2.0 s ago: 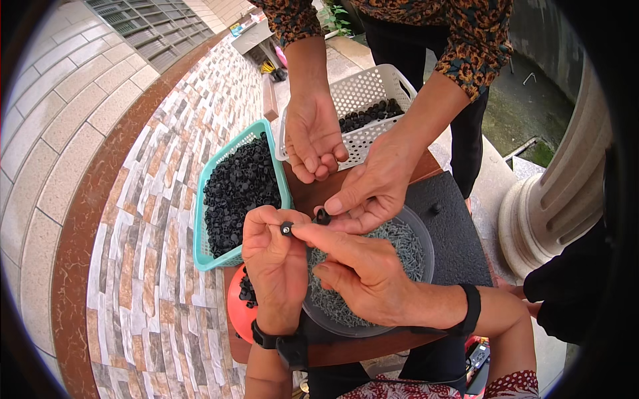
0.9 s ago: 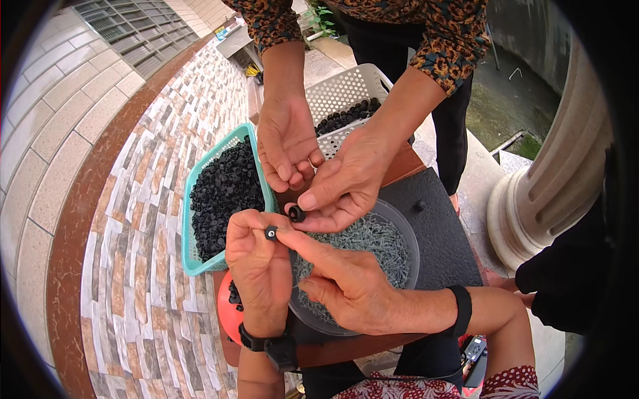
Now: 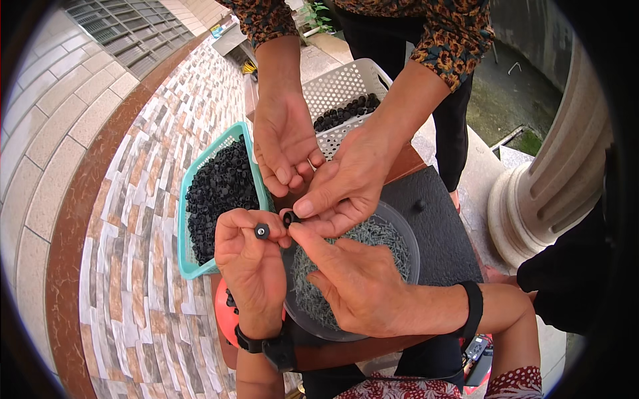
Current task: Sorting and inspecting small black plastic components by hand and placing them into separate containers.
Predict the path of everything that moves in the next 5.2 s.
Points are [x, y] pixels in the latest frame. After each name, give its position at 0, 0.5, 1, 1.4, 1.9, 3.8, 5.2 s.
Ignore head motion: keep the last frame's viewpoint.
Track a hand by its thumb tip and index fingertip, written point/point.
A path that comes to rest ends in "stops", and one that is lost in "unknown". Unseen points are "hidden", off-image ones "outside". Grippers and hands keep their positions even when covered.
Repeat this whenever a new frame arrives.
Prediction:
black plastic cap with metal center: [262, 230] [265, 230] [268, 230] [268, 229] [274, 232] [279, 216] hidden
right hand: [318, 282]/[304, 225] [313, 283]/[301, 222] [314, 285]/[299, 224] [317, 282]/[302, 220] [318, 274]/[305, 215] [331, 260]/[315, 207] [417, 289]/[412, 282]

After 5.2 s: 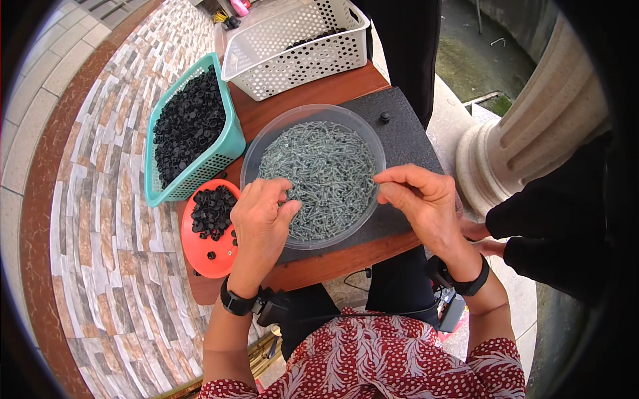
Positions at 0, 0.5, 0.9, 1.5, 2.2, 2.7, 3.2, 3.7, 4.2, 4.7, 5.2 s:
round black plastic cap: hidden hidden hidden [191, 269] [208, 267] [221, 265] [220, 245] [217, 249] [215, 255] [212, 260] [212, 260]
slotted black plastic cap: hidden hidden hidden hidden hidden hidden [449, 230] [449, 230] [449, 230] [449, 230] [424, 226]
small metal pin: [375, 183] [360, 192] [305, 193] [331, 237] [350, 228] [317, 236] [339, 231] [349, 234] [358, 229] hidden hidden
left hand: [293, 205]/[287, 187] [286, 200]/[281, 194] [289, 214]/[283, 208] [318, 258]/[308, 246] [224, 237]/[214, 230] [225, 271]/[224, 250] [225, 248]/[220, 235] [213, 238]/[203, 231] [285, 252]/[275, 242] [428, 234]/[441, 219] [407, 223]/[416, 201]
right hand: [385, 191]/[378, 182] [371, 203]/[364, 194] [321, 205]/[318, 195] [342, 231]/[338, 225] [362, 228]/[357, 221] [326, 237]/[322, 225] [349, 233]/[346, 225] [354, 239]/[351, 232] [364, 234]/[363, 226] unknown

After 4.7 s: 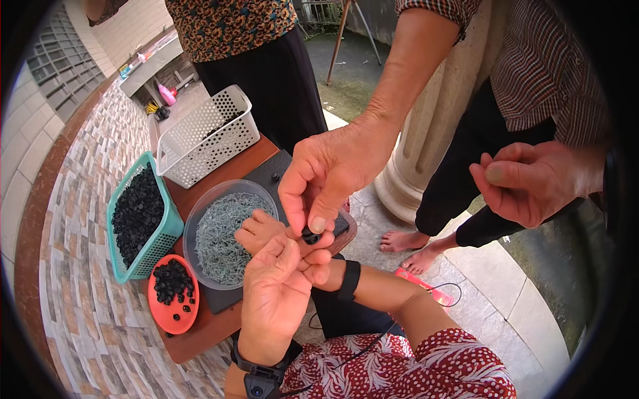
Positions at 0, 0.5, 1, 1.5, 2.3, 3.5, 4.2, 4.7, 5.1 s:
slotted black plastic cap: [310, 235] [294, 236] [267, 267] [281, 286] [282, 285] [285, 278] [282, 272] [281, 273] [284, 277]
left hand: [290, 237]/[310, 228] [276, 235]/[286, 222] [270, 276]/[263, 258] [294, 296]/[270, 276] [290, 291]/[274, 278] [287, 287]/[276, 271] [267, 271]/[280, 261] [275, 274]/[277, 258] [288, 282]/[280, 260]

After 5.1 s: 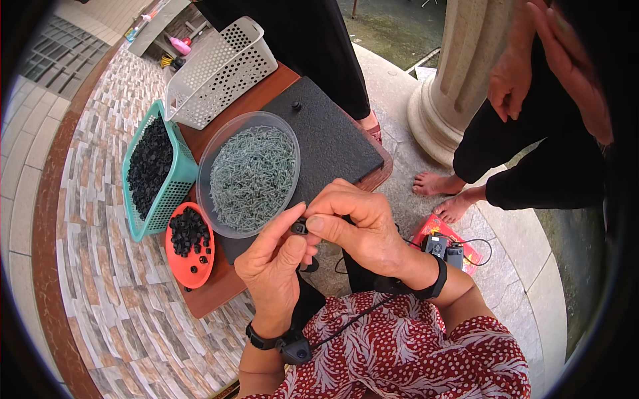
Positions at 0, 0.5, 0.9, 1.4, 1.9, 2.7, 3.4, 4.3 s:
slotted black plastic cap: [299, 228] [293, 229] [261, 192] [144, 7] [177, 64] [277, 126] [167, 98] outside
left hand: [303, 236]/[294, 207] [294, 235]/[291, 214] [261, 195]/[260, 179] [142, 11]/[152, 7] [171, 65]/[183, 62] [279, 133]/[277, 114] [171, 99]/[170, 87] outside
right hand: [315, 223]/[311, 227] [316, 224]/[311, 230] [317, 215]/[309, 213] [369, 209]/[360, 209] [366, 204]/[357, 205] [378, 191]/[370, 187] [385, 197]/[378, 193] [306, 219]/[297, 213]

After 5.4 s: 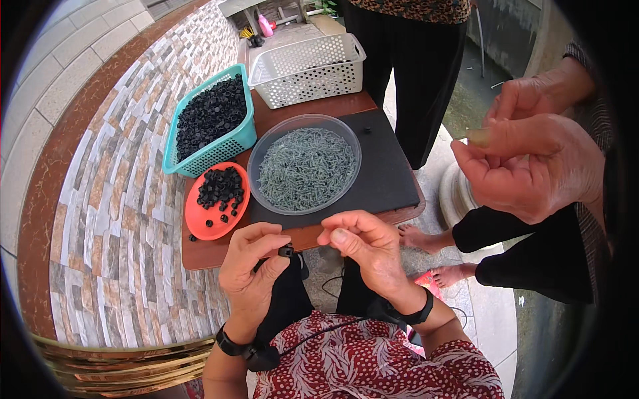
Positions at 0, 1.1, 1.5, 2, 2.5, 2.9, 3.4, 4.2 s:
slotted black plastic cap: [286, 251] [367, 155] stops
small black plastic cap: hidden hidden hidden hidden hidden [209, 214] [228, 223] [269, 241]
left hand: [292, 262]/[283, 241] [225, 224]/[220, 212] [211, 234]/[206, 225] [219, 222]/[214, 214] [227, 215]/[219, 210] [211, 221]/[206, 208] [254, 238]/[251, 205] [274, 247]/[269, 232]
right hand: [336, 236]/[326, 225] [377, 161]/[373, 151] [388, 163]/[385, 147] [411, 182]/[408, 175] [405, 195]/[402, 188] [351, 209]/[348, 201] [260, 232]/[259, 227] [278, 239]/[280, 234]

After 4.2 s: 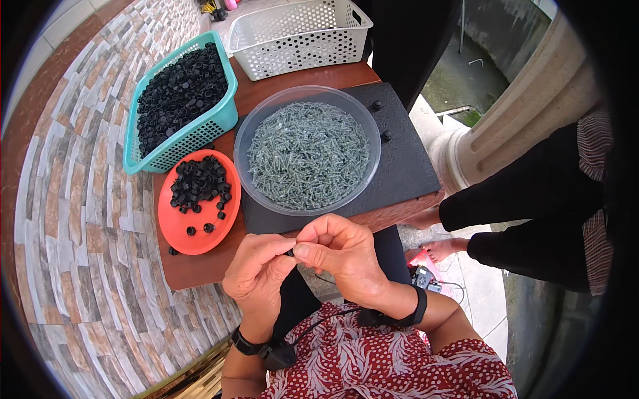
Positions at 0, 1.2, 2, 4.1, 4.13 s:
small black plastic cap: [290, 252] [275, 228] hidden [299, 200] [300, 201]
left hand: [299, 260]/[287, 241] [262, 224]/[275, 219] [301, 179]/[300, 162] [287, 193]/[292, 192] [288, 193]/[293, 192]
right hand: [300, 248]/[300, 241] [317, 163]/[317, 165] [313, 169]/[307, 159] [313, 199]/[318, 184] [313, 198]/[318, 184]

